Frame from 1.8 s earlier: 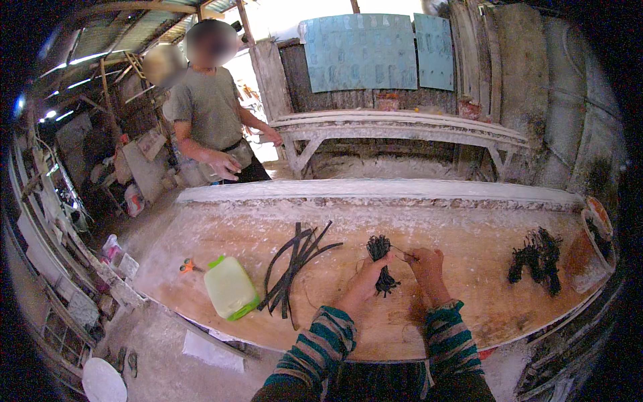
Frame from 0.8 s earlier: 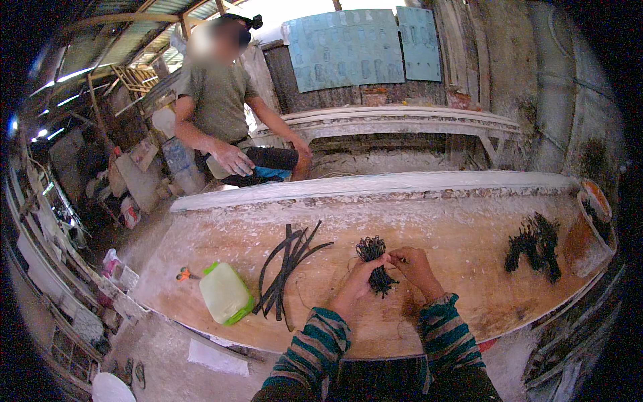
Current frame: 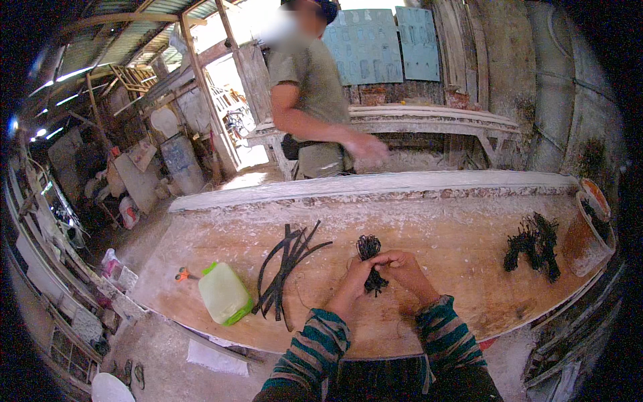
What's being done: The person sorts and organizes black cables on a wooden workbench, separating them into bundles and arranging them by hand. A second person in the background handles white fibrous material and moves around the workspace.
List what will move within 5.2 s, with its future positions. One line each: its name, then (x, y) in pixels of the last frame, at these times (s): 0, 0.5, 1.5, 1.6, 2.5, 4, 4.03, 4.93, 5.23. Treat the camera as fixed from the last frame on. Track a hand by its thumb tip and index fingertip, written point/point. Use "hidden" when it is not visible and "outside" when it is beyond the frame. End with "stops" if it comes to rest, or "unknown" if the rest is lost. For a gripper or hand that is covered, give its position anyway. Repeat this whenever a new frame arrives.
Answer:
bundle of black ties: (372, 266) (371, 272) (375, 269) (375, 269) (380, 273) stops
left hand: (381, 257)/(384, 257) (380, 267)/(381, 255) (377, 260)/(384, 254) (378, 260)/(389, 258) (377, 253)/(391, 252) (382, 262)/(375, 238) (382, 262)/(375, 237) (383, 258)/(362, 227) (385, 262)/(365, 228)
right hand: (377, 272)/(373, 263) (374, 278)/(365, 269) (377, 267)/(373, 262) (376, 267)/(373, 262) (379, 264)/(372, 261) (386, 262)/(383, 259) (388, 261)/(385, 258) (393, 259)/(395, 259) (392, 262)/(395, 261)

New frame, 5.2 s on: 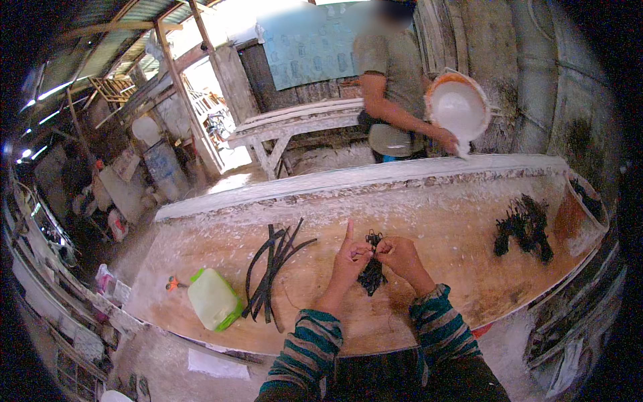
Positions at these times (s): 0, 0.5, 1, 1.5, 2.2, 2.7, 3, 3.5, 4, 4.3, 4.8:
bundle of black ties: (373, 266) (373, 267) (374, 264) (376, 264) (372, 259) (375, 257) (374, 259) (377, 261) (403, 260) (476, 258) (526, 231)
left hand: (372, 255)/(349, 222) (370, 255)/(354, 224) (367, 249)/(354, 225) (364, 247)/(356, 232) (375, 249)/(368, 235) (375, 252)/(374, 245) (374, 253)/(373, 248) (375, 257)/(374, 246) (367, 251)/(366, 244) (356, 251)/(355, 246) (356, 252)/(355, 247)
right hand: (379, 255)/(382, 254) (375, 252)/(376, 250) (376, 252)/(377, 248) (377, 254)/(378, 248) (377, 249)/(379, 244) (377, 246)/(378, 245) (375, 250)/(378, 248) (374, 255)/(374, 250) (413, 242)/(418, 241) (486, 241)/(489, 239) (535, 222)/(537, 213)

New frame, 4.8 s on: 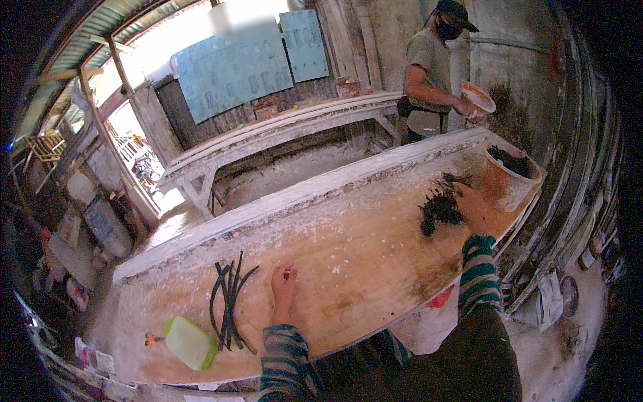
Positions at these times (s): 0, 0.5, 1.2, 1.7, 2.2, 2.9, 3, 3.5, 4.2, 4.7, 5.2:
wide black plastic strip: (213, 297) (213, 297) (213, 297) (211, 289) (288, 271) (297, 259) stops
left hand: (295, 269)/(293, 265) (290, 276)/(283, 267) (237, 301)/(228, 298) (213, 295)/(212, 292) (289, 268)/(283, 256) (301, 269)/(300, 263) (300, 269)/(298, 264) (298, 265)/(296, 263) (296, 260)/(295, 260) stops
right hand: (455, 196)/(456, 188) (384, 272)/(384, 264) (379, 277)/(381, 273) (379, 278)/(380, 274) (316, 270)/(313, 264) (304, 266)/(303, 265) (304, 265)/(303, 267) (304, 264)/(302, 265) stops

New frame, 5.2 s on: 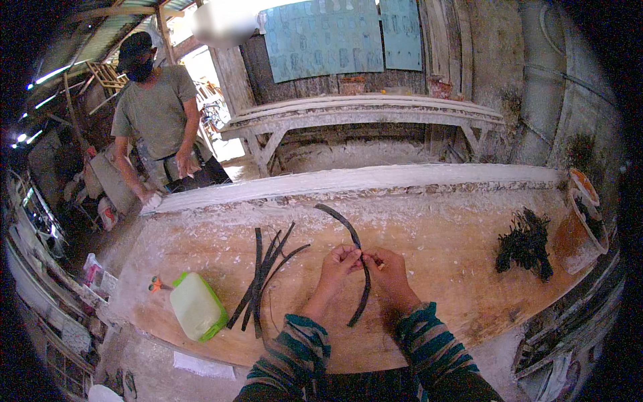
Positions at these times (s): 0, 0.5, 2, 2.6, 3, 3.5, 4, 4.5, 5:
left hand: (357, 250)/(358, 251) (354, 254)/(355, 256) (354, 253)/(353, 244) (359, 256)/(362, 257) (356, 250)/(359, 250) (362, 255)/(360, 260) (365, 255)/(360, 264) (357, 248)/(354, 258) (366, 257)/(360, 265)
right hand: (366, 257)/(365, 255) (371, 256)/(370, 259) (373, 255)/(369, 251) (368, 256)/(372, 244) (368, 257)/(373, 243) (370, 255)/(375, 243) (377, 251)/(380, 240) (370, 259)/(374, 245) (377, 250)/(374, 239)

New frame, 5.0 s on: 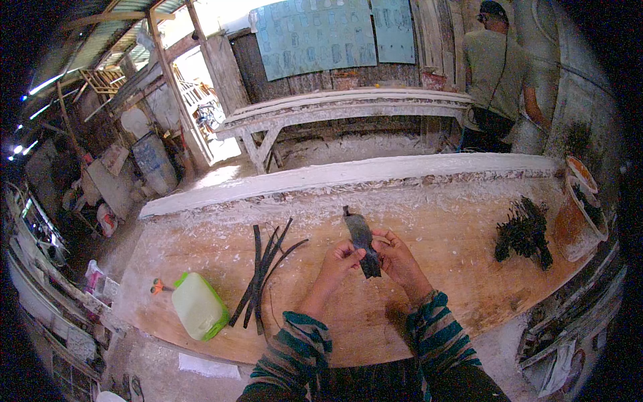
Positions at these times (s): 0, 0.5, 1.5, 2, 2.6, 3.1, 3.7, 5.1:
wide black plastic strip: (363, 245) (361, 261) (365, 273) (362, 277) (362, 286) (355, 288) (351, 287) (358, 268)
left hand: (365, 250)/(360, 257) (350, 240)/(355, 247) (355, 243)/(363, 248) (360, 244)/(362, 251) (360, 248)/(361, 253) (357, 243)/(360, 249) (334, 233)/(339, 239) (363, 252)/(363, 251)
right hand: (375, 242)/(373, 231) (361, 266)/(362, 260) (375, 241)/(369, 245) (369, 248)/(370, 251) (374, 240)/(373, 244) (369, 248)/(367, 251) (356, 274)/(359, 275) (369, 254)/(368, 254)

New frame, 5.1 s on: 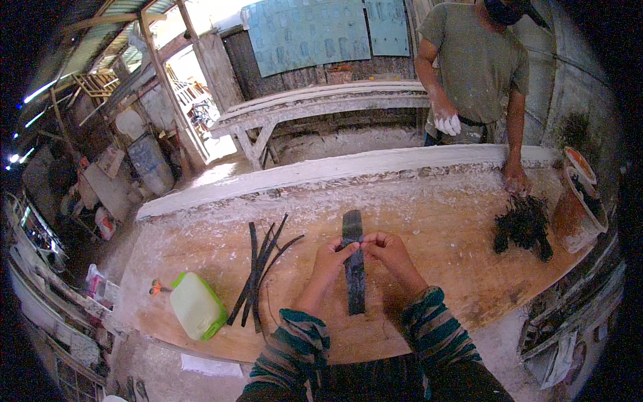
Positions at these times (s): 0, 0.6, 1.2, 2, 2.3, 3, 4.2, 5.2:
wide black plastic strip: (354, 260) (358, 261) (358, 261) (263, 241) (254, 240) (350, 258) (357, 264) (355, 263)
thin black plastic strand: hidden hidden hidden (357, 233) (390, 246) (372, 265) stops
left hand: (358, 244)/(359, 244) (361, 249)/(359, 247) (362, 247)/(365, 245) (243, 232)/(245, 228) (238, 229)/(243, 225) (354, 244)/(352, 233) (360, 246)/(360, 244) (346, 239)/(353, 234)
right hand: (365, 246)/(363, 246) (364, 248)/(372, 249) (364, 246)/(371, 248) (387, 239)/(392, 240) (388, 240)/(390, 243) (368, 239)/(368, 242) (365, 248)/(370, 248) (370, 243)/(366, 241)

